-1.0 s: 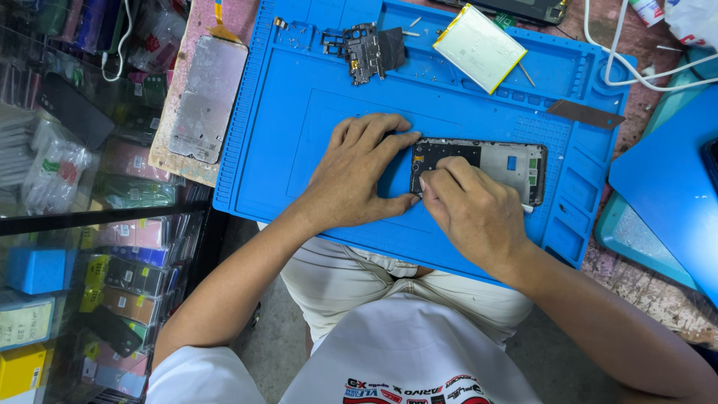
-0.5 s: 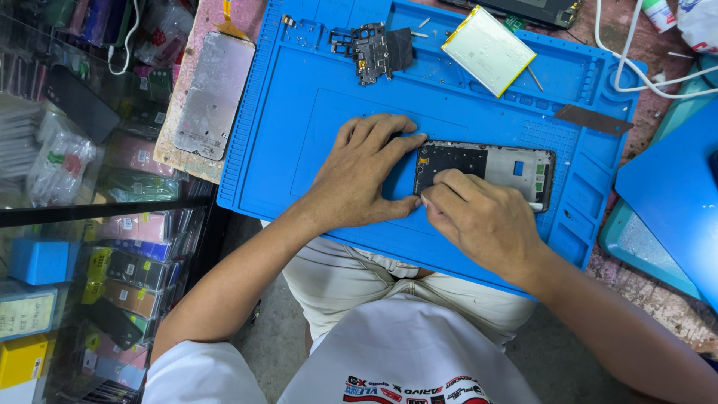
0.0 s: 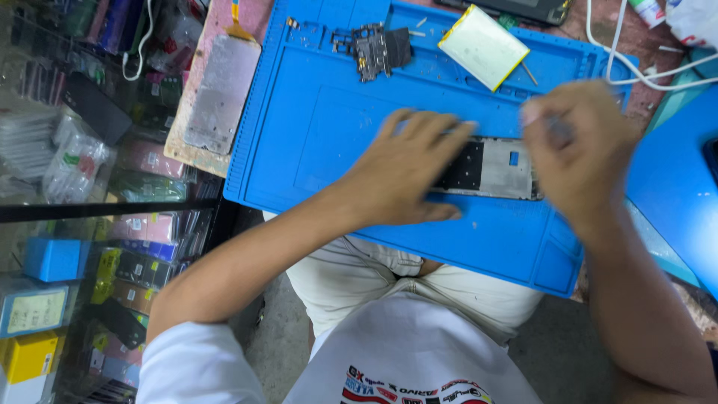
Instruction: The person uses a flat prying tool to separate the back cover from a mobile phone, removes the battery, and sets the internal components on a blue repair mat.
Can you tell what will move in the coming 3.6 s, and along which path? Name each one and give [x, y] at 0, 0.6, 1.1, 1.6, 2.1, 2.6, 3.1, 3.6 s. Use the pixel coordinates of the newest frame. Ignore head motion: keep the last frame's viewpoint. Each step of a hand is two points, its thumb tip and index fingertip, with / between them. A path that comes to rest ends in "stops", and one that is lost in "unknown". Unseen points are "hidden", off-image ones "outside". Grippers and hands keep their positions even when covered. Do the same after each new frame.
opened phone frame: [482, 166] [469, 195] [463, 195] stops
thin metal prying tool: [556, 130] [560, 116] [554, 173] [551, 173] [551, 172] [548, 185] [547, 210] [540, 247]
left hand: [447, 219]/[465, 125] [466, 224]/[512, 204] [450, 272]/[439, 179] [447, 265]/[439, 184] [448, 268]/[437, 190] [446, 269]/[432, 194] [445, 273]/[426, 187] [441, 267]/[428, 164]
right hand: [530, 117]/[537, 121] [544, 96]/[547, 95] [456, 141]/[462, 139] [452, 145]/[462, 145] [448, 151]/[459, 151] [446, 168]/[457, 166] [444, 198]/[452, 193] [437, 246]/[441, 233]

